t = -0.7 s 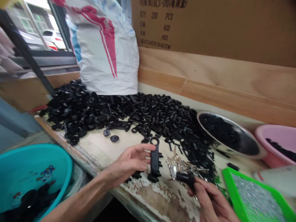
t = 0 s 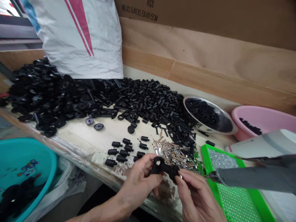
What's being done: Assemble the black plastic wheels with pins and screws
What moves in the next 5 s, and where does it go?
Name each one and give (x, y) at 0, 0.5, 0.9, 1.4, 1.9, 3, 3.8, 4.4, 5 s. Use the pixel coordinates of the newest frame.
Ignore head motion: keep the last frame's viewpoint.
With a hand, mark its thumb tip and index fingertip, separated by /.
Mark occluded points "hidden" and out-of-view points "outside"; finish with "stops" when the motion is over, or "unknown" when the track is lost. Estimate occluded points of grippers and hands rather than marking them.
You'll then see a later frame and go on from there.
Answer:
black wheel with cylindrical hub and metal pins: (173, 172) (165, 169) (162, 166) (161, 168) (163, 168) (205, 207) stops
flat black plastic arm with ring end: (157, 166) (154, 169) (153, 172) (153, 175) (153, 179) hidden hidden hidden hidden
grey electric screwdriver: (259, 177) (259, 177) (259, 177) (259, 177) (259, 177) outside outside outside outside
left hand: (166, 175)/(166, 163) (161, 177)/(162, 162) (161, 174)/(160, 158) (155, 178)/(159, 156) (161, 178)/(164, 157) (213, 203)/(203, 202) (211, 204)/(205, 205) (211, 204)/(209, 208) (209, 203)/(209, 208)
right hand: (179, 179)/(179, 175) (168, 175)/(169, 172) (165, 173)/(165, 171) (163, 173)/(166, 164) (164, 176)/(167, 164) (283, 199)/(284, 189) (277, 196)/(281, 187) (263, 195)/(267, 183) (255, 192)/(256, 179)

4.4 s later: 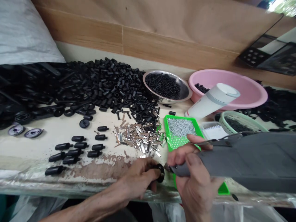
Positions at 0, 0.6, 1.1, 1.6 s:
grey electric screwdriver: (240, 162) (229, 160) (243, 157) (250, 150)
right hand: (187, 150)/(191, 138) (181, 151)/(186, 137) (187, 150)/(191, 140) (198, 146)/(203, 136)

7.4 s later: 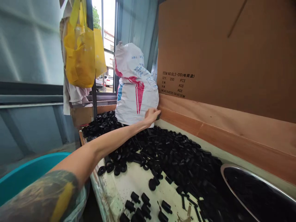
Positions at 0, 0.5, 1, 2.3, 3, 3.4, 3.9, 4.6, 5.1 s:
black plastic wheel disc: hidden hidden (136, 111) hidden hidden (148, 156) (158, 198) outside outside
small flat metal pins: hidden (155, 134) hidden hidden (155, 132) (155, 154) (165, 198) outside outside
left hand: (162, 107)/(163, 108) (136, 109)/(136, 106) (136, 109)/(137, 108) (140, 131)/(139, 129) (153, 140)/(154, 141) (149, 151)/(152, 154) (161, 191)/(163, 193) outside outside

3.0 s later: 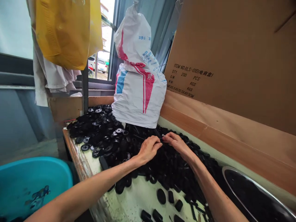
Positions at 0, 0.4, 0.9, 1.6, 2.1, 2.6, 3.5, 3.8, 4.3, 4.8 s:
black plastic wheel disc: hidden (164, 171) outside outside outside outside outside outside outside outside
small flat metal pins: (163, 136) (172, 168) outside outside outside outside outside outside outside outside
left hand: (162, 146)/(163, 146) (167, 165)/(168, 167) outside outside outside outside outside outside outside outside
right hand: (163, 135)/(162, 134) (177, 171)/(173, 170) outside outside outside outside outside outside outside outside

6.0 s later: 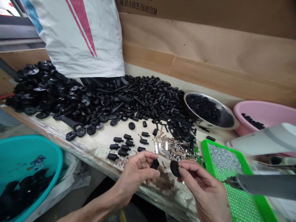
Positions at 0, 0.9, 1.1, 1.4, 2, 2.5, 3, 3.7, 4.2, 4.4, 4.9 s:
black plastic wheel disc: (175, 168) (160, 165) (159, 169) (160, 169) (165, 169) (166, 170) (169, 175) (163, 166) (163, 165) (162, 166) (160, 169)
small flat metal pins: hidden hidden hidden hidden (169, 166) (172, 167) (176, 174) (169, 165) hidden hidden hidden
black plastic cylinder with pin: (155, 165) (152, 170) (150, 176) (150, 174) (154, 173) (157, 175) (161, 177) (156, 166) (155, 168) (155, 169) (154, 171)
left hand: (161, 172)/(158, 159) (156, 167)/(159, 171) (155, 171)/(158, 177) (156, 170)/(161, 174) (160, 171)/(162, 172) (164, 172)/(167, 177) (164, 172)/(169, 175) (160, 173)/(164, 164) unknown
right hand: (179, 170)/(179, 168) (166, 164)/(165, 164) (164, 167)/(163, 167) (165, 167)/(165, 166) (170, 167)/(169, 166) (166, 176)/(169, 162) (170, 179)/(169, 165) (164, 170)/(161, 159) (157, 171)/(158, 158) unknown

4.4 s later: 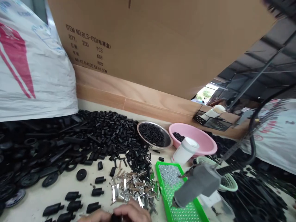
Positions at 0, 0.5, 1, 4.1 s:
black plastic wheel disc: (118, 220) outside outside hidden

